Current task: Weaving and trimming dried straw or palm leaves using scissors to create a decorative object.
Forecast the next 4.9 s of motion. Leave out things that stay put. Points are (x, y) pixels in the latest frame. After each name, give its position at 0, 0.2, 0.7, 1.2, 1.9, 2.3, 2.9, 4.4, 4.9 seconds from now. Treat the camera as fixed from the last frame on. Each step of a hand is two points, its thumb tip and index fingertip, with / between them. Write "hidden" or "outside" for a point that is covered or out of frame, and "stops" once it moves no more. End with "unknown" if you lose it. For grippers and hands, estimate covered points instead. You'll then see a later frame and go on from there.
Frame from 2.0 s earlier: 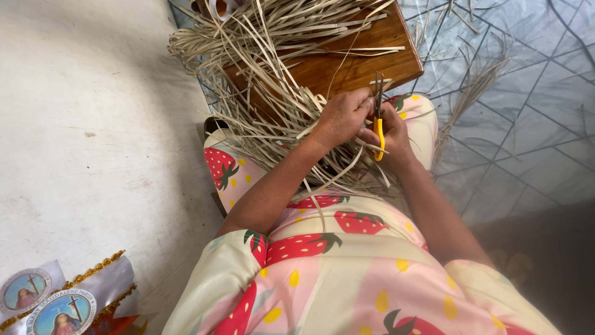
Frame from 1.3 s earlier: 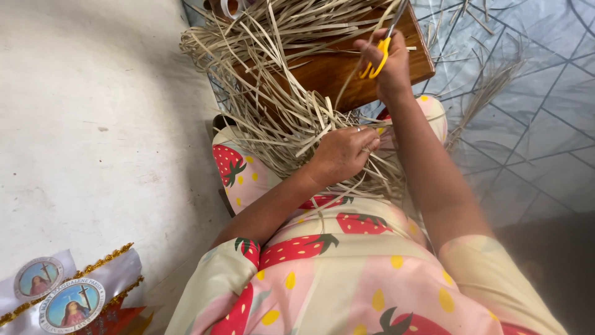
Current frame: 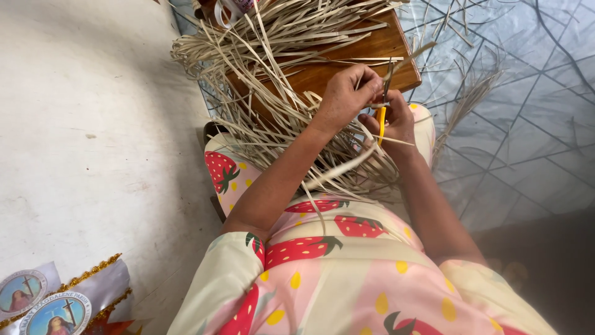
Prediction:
yellow-handled scissors: (383, 109) (384, 112) (429, 104) (355, 133) (359, 111) (362, 115) (399, 105) (443, 156) (418, 68)
partly woven palm-leaf piece with loose strands: (339, 149) (338, 149) (334, 149) (308, 147) (322, 143) (324, 147) (325, 143) (329, 147) (305, 147)
left hand: (380, 81)/(380, 85) (383, 84)/(385, 85) (392, 103)/(396, 101) (290, 31)/(306, 31) (325, 79)/(327, 83) (346, 94)/(347, 99) (362, 104)/(362, 107) (346, 104)/(352, 101) (297, 115)/(299, 98)
right hand: (360, 117)/(375, 101) (360, 121)/(375, 106) (405, 100)/(418, 96) (345, 155)/(346, 137) (342, 127)/(347, 110) (340, 132)/(351, 113) (374, 105)/(385, 104) (427, 168)/(436, 136) (417, 80)/(418, 68)

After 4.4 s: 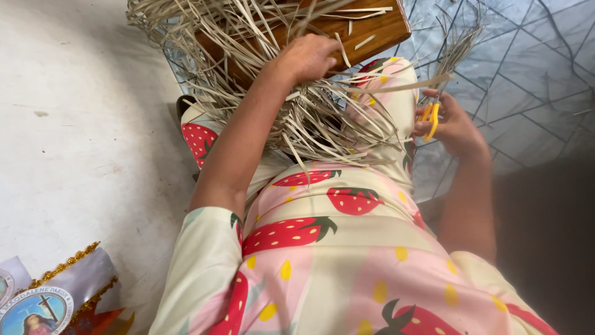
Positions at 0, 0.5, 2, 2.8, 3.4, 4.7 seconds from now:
yellow-handled scissors: (432, 114) (405, 19) (335, 42) stops
partly woven palm-leaf piece with loose strands: (316, 112) (292, 109) (279, 125) (281, 123) (283, 124) (272, 129)
left hand: (332, 62)/(338, 58) (281, 73)/(282, 52) (266, 132)/(271, 128) (276, 133)/(279, 125) (287, 139)/(288, 142) (280, 136)/(279, 146)
right hand: (417, 128)/(424, 94) (406, 32)/(407, 18) (310, 133)/(302, 128) (289, 140)/(281, 139) (287, 123)/(288, 122) (244, 229)/(239, 229)

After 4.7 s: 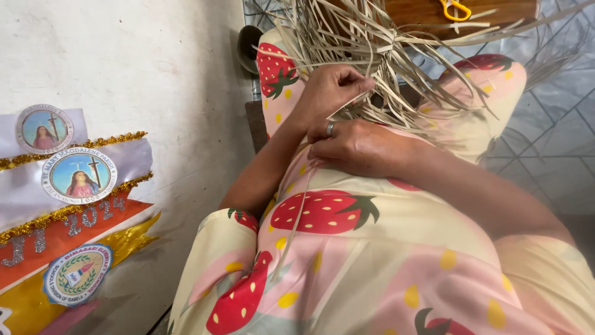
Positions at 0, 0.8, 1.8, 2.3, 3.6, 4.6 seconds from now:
partly woven palm-leaf piece with loose strands: (377, 65) (362, 65) (363, 64) (372, 66) (367, 68) (367, 69)
left hand: (371, 80)/(363, 92) (351, 86)/(355, 85) (360, 93)/(362, 91) (358, 96)/(358, 99) (358, 91)/(363, 92) (361, 87)/(367, 89)
right hand: (315, 158)/(310, 157) (363, 78)/(362, 70) (365, 75)/(367, 68) (384, 73)/(393, 71) (374, 92)/(373, 89) (375, 93)/(373, 100)

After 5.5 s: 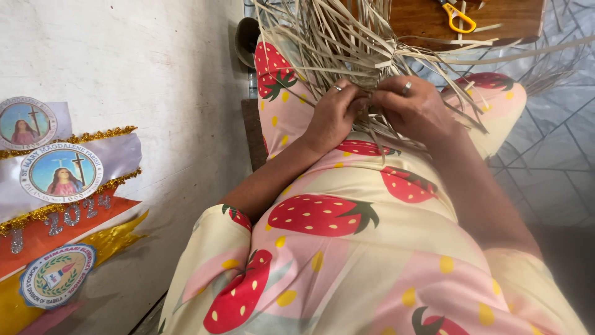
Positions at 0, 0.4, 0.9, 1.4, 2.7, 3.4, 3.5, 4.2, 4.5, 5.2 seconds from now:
partly woven palm-leaf piece with loose strands: (369, 74) (367, 75) (371, 77) (372, 70) (368, 78) (378, 75) (381, 78) (370, 78) stops
left hand: (367, 99)/(367, 97) (357, 95)/(355, 100) (360, 95)/(352, 96) (366, 100)/(359, 102) (373, 101)/(362, 108) (372, 102)/(362, 108) (371, 102)/(362, 107) (369, 91)/(364, 94) (364, 88)/(366, 98) (357, 93)/(363, 94)
right hand: (375, 97)/(371, 101) (393, 46)/(403, 47) (366, 112)/(364, 103) (393, 56)/(393, 35) outside outside outside (377, 85)/(371, 87) (378, 89)/(373, 93) (382, 81)/(385, 78)

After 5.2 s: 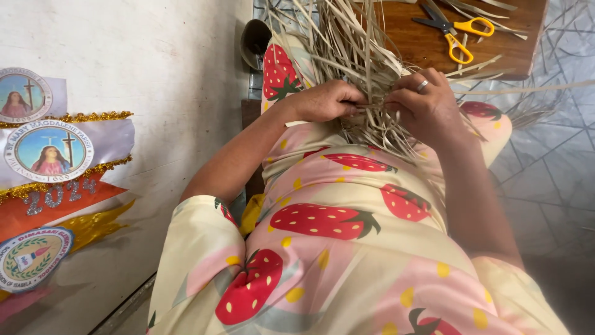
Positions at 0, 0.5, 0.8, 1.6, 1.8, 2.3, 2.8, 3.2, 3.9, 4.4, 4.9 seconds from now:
left hand: (360, 110)/(365, 112) (373, 103)/(372, 110) (365, 105)/(371, 110) (373, 107)/(376, 104) (371, 103)/(374, 100) (369, 105)/(369, 102) (370, 102)/(372, 100) (361, 102)/(368, 102) (362, 103)/(361, 102) (365, 107)/(370, 106) (371, 108)/(369, 108)
right hand: (385, 102)/(389, 100) (386, 101)/(387, 101) (389, 102)/(389, 102) (388, 104)/(385, 102) (398, 101)/(396, 97) (382, 104)/(383, 102) (382, 101)/(380, 102) (383, 109)/(370, 102) (380, 105)/(382, 101) (376, 109)/(377, 102) (376, 105)/(380, 106)

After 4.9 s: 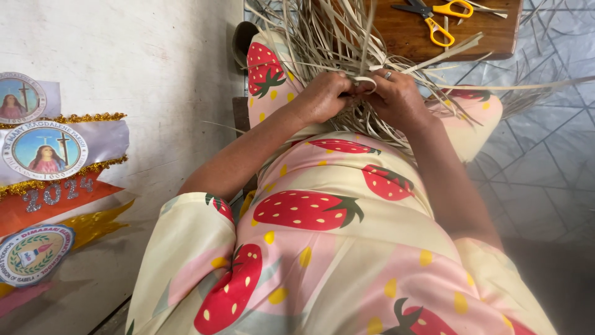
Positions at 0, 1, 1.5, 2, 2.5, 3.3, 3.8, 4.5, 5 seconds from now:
left hand: (356, 94)/(355, 95) (350, 80)/(333, 100) (344, 95)/(341, 100) (353, 94)/(348, 96) (348, 94)/(347, 93) (340, 92)/(349, 99) (353, 86)/(357, 90) (357, 98)/(358, 97) (357, 92)/(357, 94)
right hand: (360, 91)/(364, 91) (363, 94)/(364, 91) (357, 99)/(359, 95) (360, 96)/(361, 92) (357, 97)/(356, 89) (362, 102)/(356, 99) (366, 95)/(360, 96) (363, 85)/(362, 76) (360, 94)/(362, 88)

